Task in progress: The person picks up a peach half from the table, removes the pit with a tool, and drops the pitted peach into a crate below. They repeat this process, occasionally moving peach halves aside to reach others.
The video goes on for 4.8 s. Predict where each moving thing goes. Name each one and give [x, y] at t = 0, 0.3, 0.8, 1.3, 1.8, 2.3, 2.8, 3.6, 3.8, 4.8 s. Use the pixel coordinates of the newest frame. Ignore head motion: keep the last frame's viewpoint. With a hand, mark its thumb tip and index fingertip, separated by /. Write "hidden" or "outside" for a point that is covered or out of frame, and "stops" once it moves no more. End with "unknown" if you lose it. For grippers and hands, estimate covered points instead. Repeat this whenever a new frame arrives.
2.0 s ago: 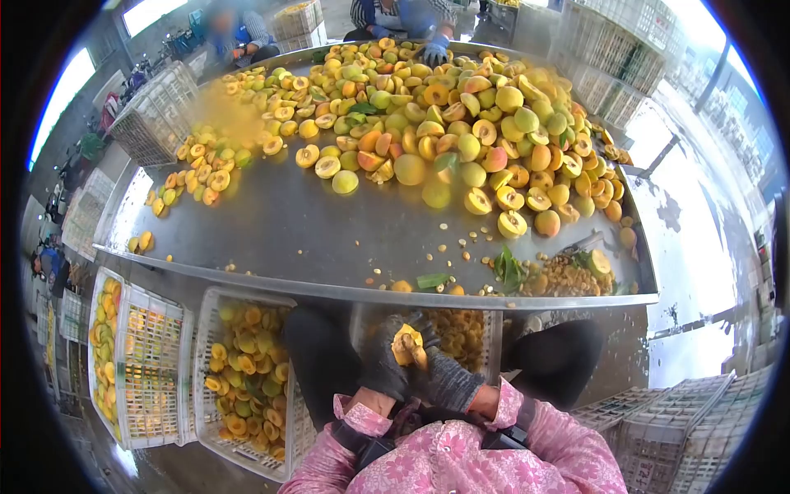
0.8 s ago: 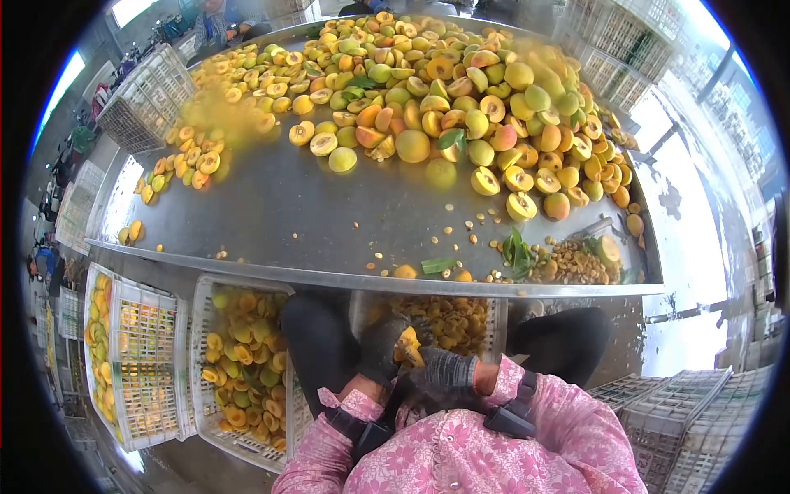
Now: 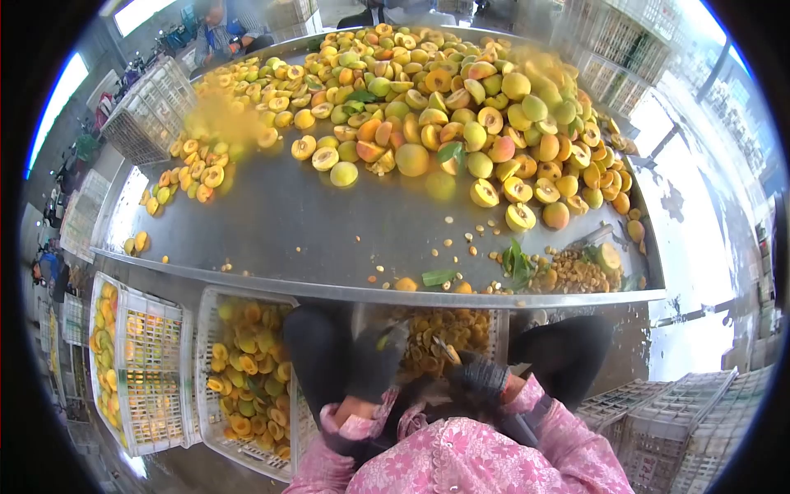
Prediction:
wooden-handled pitting tool: [449, 353] [458, 357] [466, 347] [464, 348] [482, 333] [479, 307] [468, 339] [451, 342] [446, 347] [421, 353]
green-skinned peach half: [441, 185] [441, 185] [447, 185] [430, 219] [432, 286] [458, 323] [449, 323] [443, 329] [439, 331] [417, 339]
left hand: [390, 333]/[391, 327] [233, 323]/[225, 319] [455, 193]/[449, 173] [433, 192]/[452, 198] [447, 270]/[461, 259] [481, 326]/[486, 297] [456, 305]/[477, 290] [440, 307]/[459, 301] [451, 316]/[462, 307] [421, 327]/[420, 321]
right hand: [445, 371]/[439, 367] [459, 390]/[447, 379] [457, 370]/[455, 370] [457, 367]/[454, 358] [473, 357]/[470, 343] [462, 331]/[471, 307] [459, 364]/[462, 346] [432, 370]/[446, 320] [428, 376]/[441, 324] [418, 375]/[420, 361]

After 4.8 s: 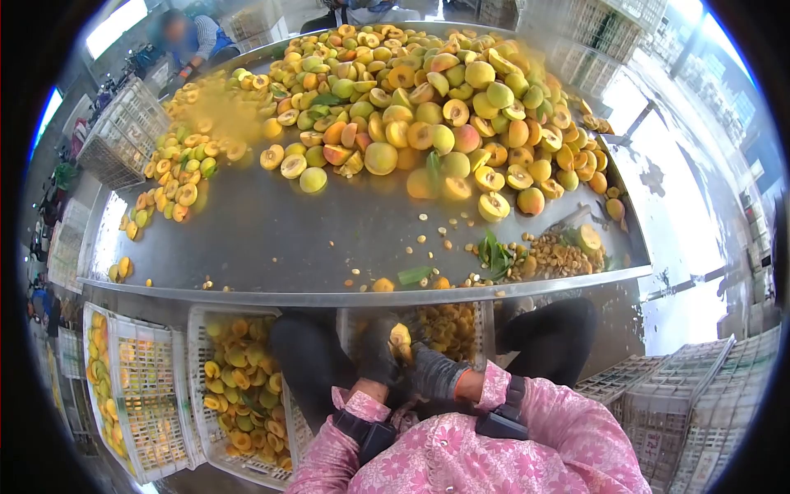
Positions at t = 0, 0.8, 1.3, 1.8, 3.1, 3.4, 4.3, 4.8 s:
wooden-handled pitting tool: [406, 352] [406, 343] [412, 344] [442, 348] [472, 329] [468, 321] [456, 342] [444, 346]
orange-yellow peach half: [421, 184] [421, 184] [421, 184] [421, 184] [406, 278] [420, 302] [418, 329] [418, 333]
left hand: [401, 326]/[401, 321] [392, 316]/[401, 310] [392, 320]/[396, 310] [246, 337]/[241, 333] [439, 267]/[438, 252] [419, 284]/[432, 271] [440, 332]/[441, 305] [435, 325]/[438, 309]
right hand: [406, 374]/[407, 360] [408, 356]/[406, 363] [415, 361]/[407, 365] [437, 364]/[437, 368] [466, 354]/[458, 340] [453, 346]/[452, 331] [449, 370]/[450, 351] [434, 373]/[438, 351]

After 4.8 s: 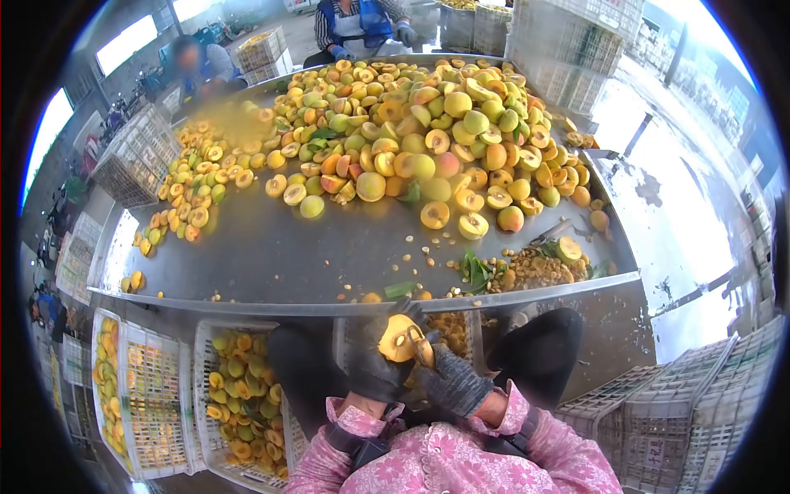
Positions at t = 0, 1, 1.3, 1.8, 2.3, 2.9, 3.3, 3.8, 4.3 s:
wooden-handled pitting tool: [423, 351] [412, 366] [411, 368] [404, 364] [405, 362] [435, 351] [448, 344] [448, 341] [443, 308]
orange-yellow peach half: [399, 338] [401, 352] [403, 357] [401, 349] [402, 346] hidden hidden hidden hidden
yellow peach half: [434, 214] [434, 214] [434, 214] [434, 214] [434, 214] [434, 214] [434, 214] [429, 228] [415, 308]
left hand: [410, 327]/[413, 314] [417, 351]/[417, 337] [416, 355]/[417, 338] [390, 336]/[398, 325] [391, 340]/[399, 332] [256, 324]/[240, 325] [414, 221]/[402, 201] [436, 229]/[427, 216] [427, 298]/[430, 287]
right hand: [414, 375]/[419, 355] [400, 387]/[394, 371] [403, 390]/[394, 376] [410, 379]/[398, 385] [414, 376]/[396, 378] [438, 369]/[429, 373] [444, 361]/[440, 366] [442, 355]/[440, 357] [417, 335]/[433, 304]

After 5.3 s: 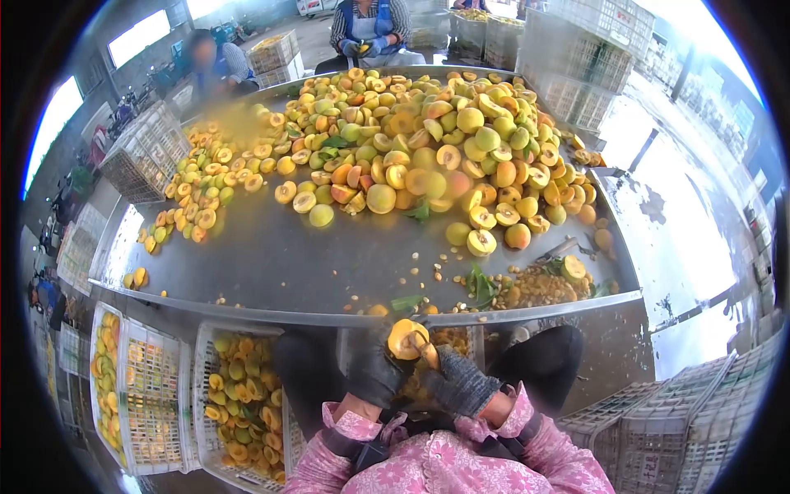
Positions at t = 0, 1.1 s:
wooden-handled pitting tool: [428, 353] [412, 361]
right hand: [419, 377]/[431, 364] [402, 382]/[401, 345]

